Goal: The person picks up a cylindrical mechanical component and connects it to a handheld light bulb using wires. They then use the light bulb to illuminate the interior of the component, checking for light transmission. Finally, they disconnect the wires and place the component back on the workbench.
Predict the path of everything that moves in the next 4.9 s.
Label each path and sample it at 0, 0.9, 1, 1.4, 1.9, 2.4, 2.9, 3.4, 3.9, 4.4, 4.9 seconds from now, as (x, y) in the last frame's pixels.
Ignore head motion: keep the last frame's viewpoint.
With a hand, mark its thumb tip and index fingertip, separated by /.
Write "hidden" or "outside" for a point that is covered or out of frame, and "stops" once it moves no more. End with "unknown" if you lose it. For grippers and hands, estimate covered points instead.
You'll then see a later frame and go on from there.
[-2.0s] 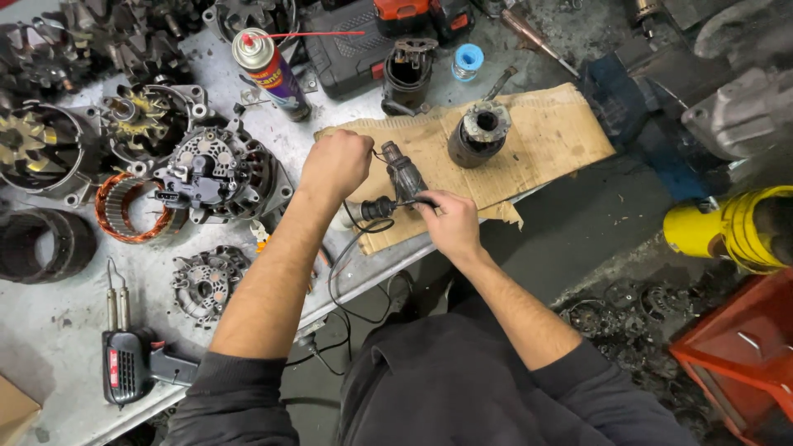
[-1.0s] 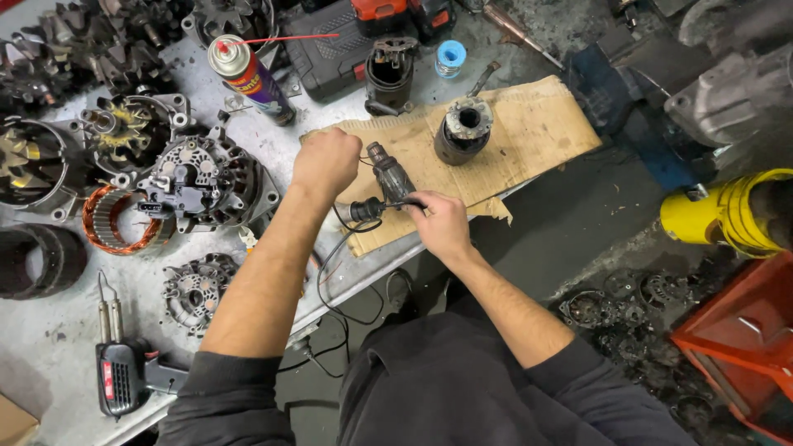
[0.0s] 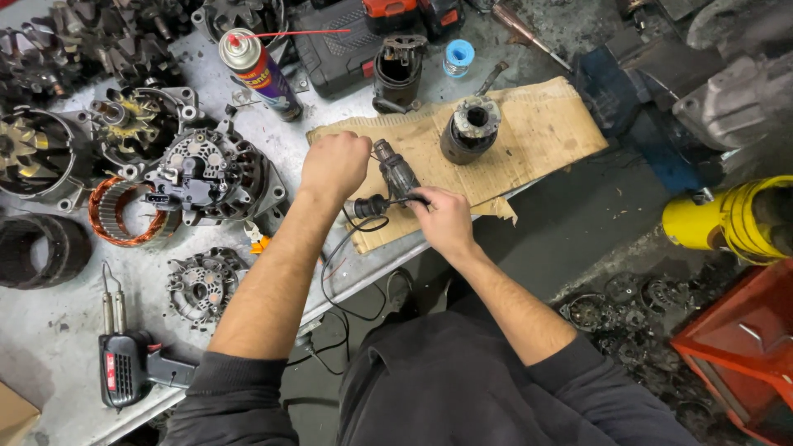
left hand: (355, 152)/(356, 155) (363, 173)/(357, 175) (361, 173)/(356, 175) (361, 171)/(357, 177) (363, 172)/(356, 178) (362, 174)/(358, 181) (357, 162)/(352, 164) (353, 159)/(349, 164) (362, 147)/(360, 151) (371, 141)/(371, 146) (347, 154)/(345, 159)

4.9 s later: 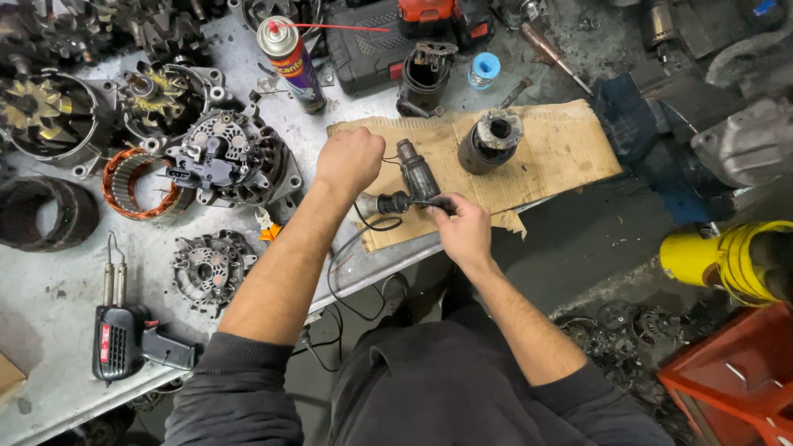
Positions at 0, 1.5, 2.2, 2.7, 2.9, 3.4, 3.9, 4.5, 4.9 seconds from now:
small dark abrasive strip: (442, 203) (438, 204) (440, 205) (440, 207) (440, 207) (437, 204) (450, 188) (454, 184) (459, 182)
left hand: (368, 150)/(365, 154) (390, 144)/(389, 144) (396, 146)/(394, 149) (388, 156)/(385, 159) (389, 157)/(383, 161) (372, 158)/(363, 160) (376, 150)/(370, 148) (383, 137)/(379, 142) (386, 130)/(384, 136)
right hand: (431, 211)/(429, 203) (428, 212)/(426, 204) (432, 214)/(428, 205) (432, 215)/(428, 206) (432, 215)/(428, 206) (429, 213)/(425, 204) (438, 197)/(436, 188) (442, 193)/(442, 185) (445, 190)/(445, 182)

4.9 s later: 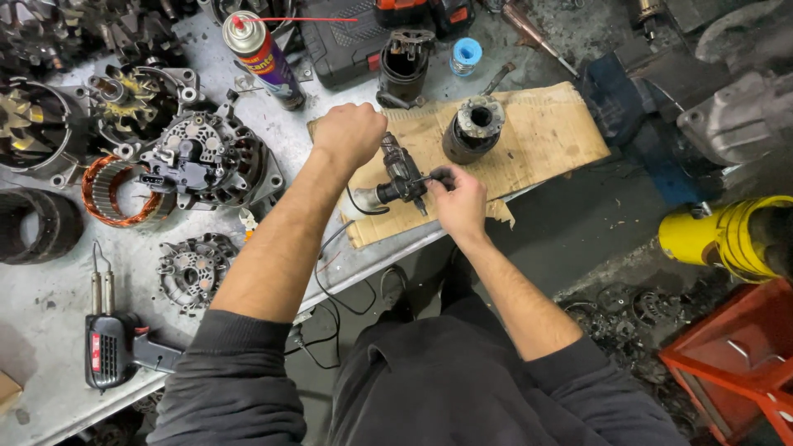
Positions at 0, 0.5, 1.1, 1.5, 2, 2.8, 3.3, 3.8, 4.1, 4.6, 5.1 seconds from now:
test light bulb with black socket and wires: (379, 195) (377, 198) (370, 202) (370, 203) (372, 206) (385, 214) (366, 225) (366, 221) (360, 223) (354, 225) (331, 221)
small dark abrasive strip: (442, 176) (439, 178) (423, 188) (425, 188) (434, 198) (423, 220) (442, 258) (535, 293) (458, 327) (456, 314) hidden
left hand: (366, 128)/(365, 134) (355, 141)/(350, 145) (344, 150)/(345, 154) (356, 145)/(355, 147) (349, 164)/(346, 153) (320, 226)/(335, 235) (338, 225)/(352, 228) (332, 213)/(336, 222) (333, 208)/(341, 221) (321, 211)/(328, 225) (305, 196)/(319, 218)
right hand: (428, 185)/(428, 177) (425, 186)/(426, 179) (409, 198)/(408, 191) (413, 198)/(412, 191) (426, 199)/(425, 195) (416, 213)/(413, 209) (434, 249)/(437, 250) (512, 290)/(518, 281) (447, 338)/(442, 326) (440, 339)/(436, 333) (313, 380)/(328, 364)

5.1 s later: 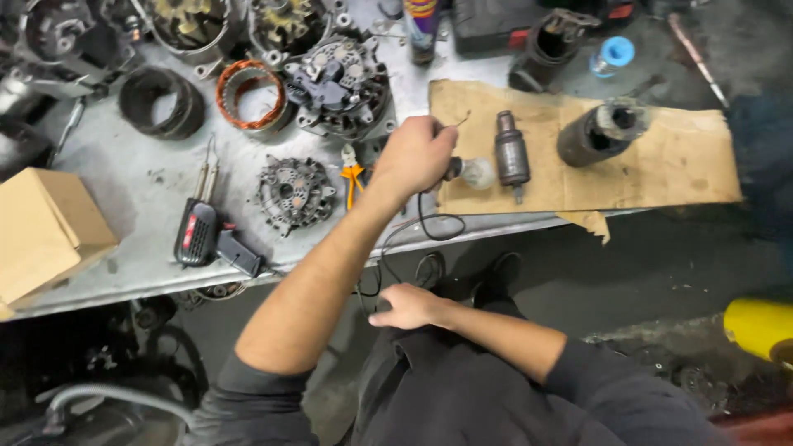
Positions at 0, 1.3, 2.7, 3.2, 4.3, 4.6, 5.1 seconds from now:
cylindrical metal motor armature: (511, 154) (511, 154) (511, 154) (511, 154) (496, 226) (485, 215) (518, 229)
test light bulb with black socket and wires: (463, 171) (437, 129) (421, 107) stops
small dark abrasive strip: hidden (388, 322) (523, 308) (541, 312) (624, 264) (594, 253) (619, 240)
left hand: (449, 137)/(449, 164) (407, 96)/(397, 114) (455, 186)/(404, 180) (538, 234)/(520, 222) (514, 208)/(519, 212) (528, 225)/(506, 214) (541, 249)/(530, 200)
right hand: (374, 319)/(386, 310) (387, 337)/(385, 328) (518, 320)/(511, 308) (535, 323)/(530, 309) (614, 278)/(598, 263) (580, 265)/(572, 247) (587, 250)/(587, 213)

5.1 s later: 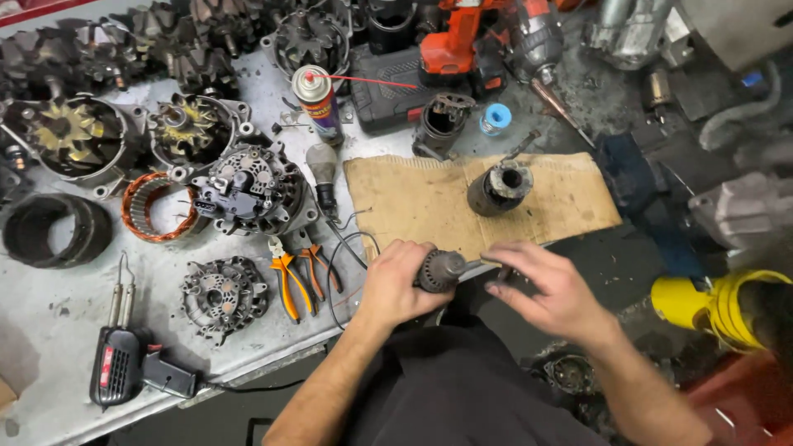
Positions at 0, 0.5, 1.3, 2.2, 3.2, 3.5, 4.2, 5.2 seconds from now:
cylindrical metal motor armature: (439, 270) (453, 280) (461, 281) (464, 294) (461, 301) (459, 298) (452, 291) (447, 267)
small dark abrasive strip: (511, 278) (509, 277) (506, 277) (521, 255) (492, 305) (489, 302) (488, 321) (493, 323)
left hand: (455, 293)/(436, 252) (460, 300)/(445, 260) (459, 305)/(448, 262) (466, 317)/(453, 275) (465, 325)/(453, 283) (461, 321)/(449, 281) (443, 286)/(453, 266) (450, 244)/(451, 260)
right hand: (488, 291)/(481, 259) (490, 282)/(471, 274) (509, 280)/(487, 251) (516, 270)/(506, 245) (497, 310)/(481, 289) (496, 303)/(483, 290) (486, 330)/(481, 310) (478, 331)/(472, 330)

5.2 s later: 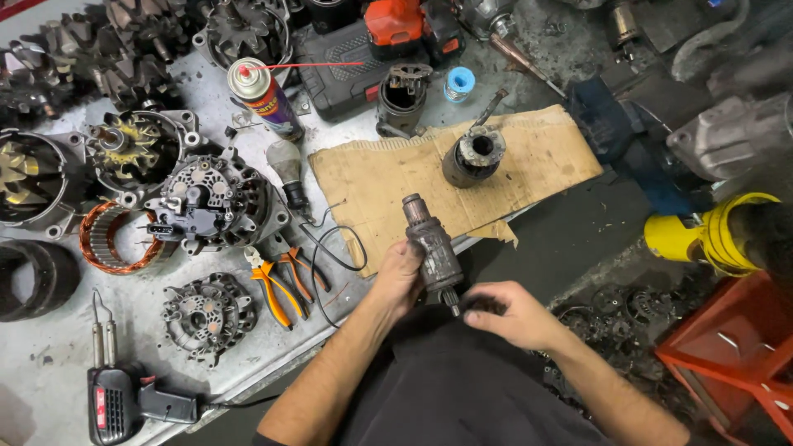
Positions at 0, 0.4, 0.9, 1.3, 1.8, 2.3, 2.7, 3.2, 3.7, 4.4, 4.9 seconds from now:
cylindrical metal motor armature: (432, 253) (436, 259) (445, 264) (444, 268) (433, 224) (436, 216) (438, 223) (431, 223) (445, 243) (461, 272) (468, 295)
small dark abrasive strip: (483, 305) (481, 312) (475, 248) (511, 211) (487, 249) (472, 218) (472, 222) (472, 220) (495, 240) (522, 243) (507, 270)
left hand: (427, 232)/(432, 248) (429, 242)/(433, 257) (448, 252)/(444, 260) (439, 252)/(443, 263) (458, 241)/(422, 230) (423, 215)/(421, 210) (423, 220)/(422, 215) (426, 245)/(419, 215) (452, 273)/(433, 228) (466, 303)/(445, 257) (481, 296)/(472, 285)
right hand: (468, 316)/(464, 315) (462, 327)/(455, 317) (456, 266)/(467, 237) (481, 216)/(485, 207) (475, 259)/(471, 244) (466, 237)/(467, 211) (464, 232)/(464, 213) (464, 228)/(462, 209) (487, 246)/(483, 222) (523, 247)/(506, 235) (501, 284)/(491, 274)

